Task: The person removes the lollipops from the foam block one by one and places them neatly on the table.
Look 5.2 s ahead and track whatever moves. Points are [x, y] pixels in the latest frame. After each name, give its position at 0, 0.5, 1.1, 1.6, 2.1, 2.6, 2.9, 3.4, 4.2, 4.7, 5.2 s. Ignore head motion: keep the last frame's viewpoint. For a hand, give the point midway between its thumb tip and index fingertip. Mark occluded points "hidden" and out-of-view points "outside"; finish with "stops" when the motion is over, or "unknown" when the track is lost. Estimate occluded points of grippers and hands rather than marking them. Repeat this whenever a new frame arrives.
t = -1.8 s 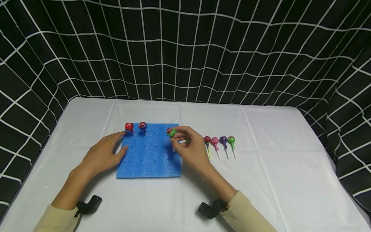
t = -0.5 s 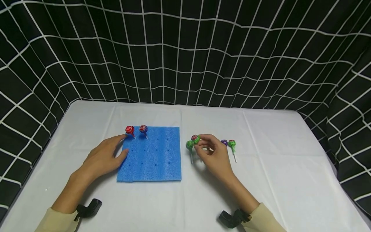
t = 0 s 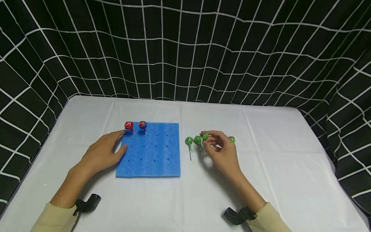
green lollipop: [204, 135] [215, 136] [228, 138] [236, 137] [240, 138] [240, 139] stops
right hand: [212, 137] [221, 137] [232, 138] [239, 137] [243, 138] [245, 139] [245, 140] [245, 139] [243, 136] [225, 132] [197, 127]

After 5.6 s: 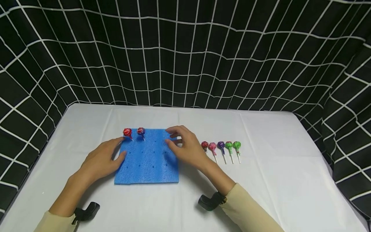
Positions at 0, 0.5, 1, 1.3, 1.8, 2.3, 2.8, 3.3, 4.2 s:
purple lollipop: [141, 131] [141, 131] [140, 133] [140, 132] [140, 133] [140, 132] [141, 129] [147, 129] [171, 135]
right hand: [176, 134] [159, 132] [154, 132] [154, 132] [153, 132] [153, 132] [155, 129] [159, 131] [181, 136]

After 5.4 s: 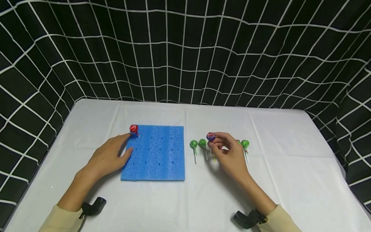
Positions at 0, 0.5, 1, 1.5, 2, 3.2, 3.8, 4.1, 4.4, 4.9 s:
purple lollipop: [211, 137] [223, 137] [236, 136] [247, 140] [253, 142] stops
right hand: [217, 138] [227, 138] [238, 137] [249, 140] [256, 142] [258, 142] [256, 140] [246, 139] [229, 139] [199, 136]

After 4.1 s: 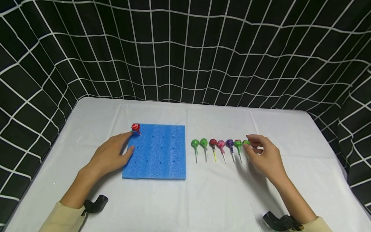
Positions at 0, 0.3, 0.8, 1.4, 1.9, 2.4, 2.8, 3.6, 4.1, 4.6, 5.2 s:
right hand: [247, 139] [231, 138] [200, 136] [179, 135] [167, 132] [158, 131] [154, 130] [150, 129] [153, 129] [153, 129] [154, 126]

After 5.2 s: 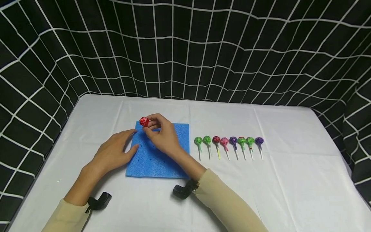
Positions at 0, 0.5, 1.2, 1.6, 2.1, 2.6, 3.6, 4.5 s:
red lollipop: [144, 122] [153, 126] [171, 131] [184, 137] [202, 133] [220, 129] [260, 131] [268, 142]
right hand: [157, 123] [165, 128] [182, 133] [193, 138] [209, 134] [226, 131] [262, 132] [269, 143]

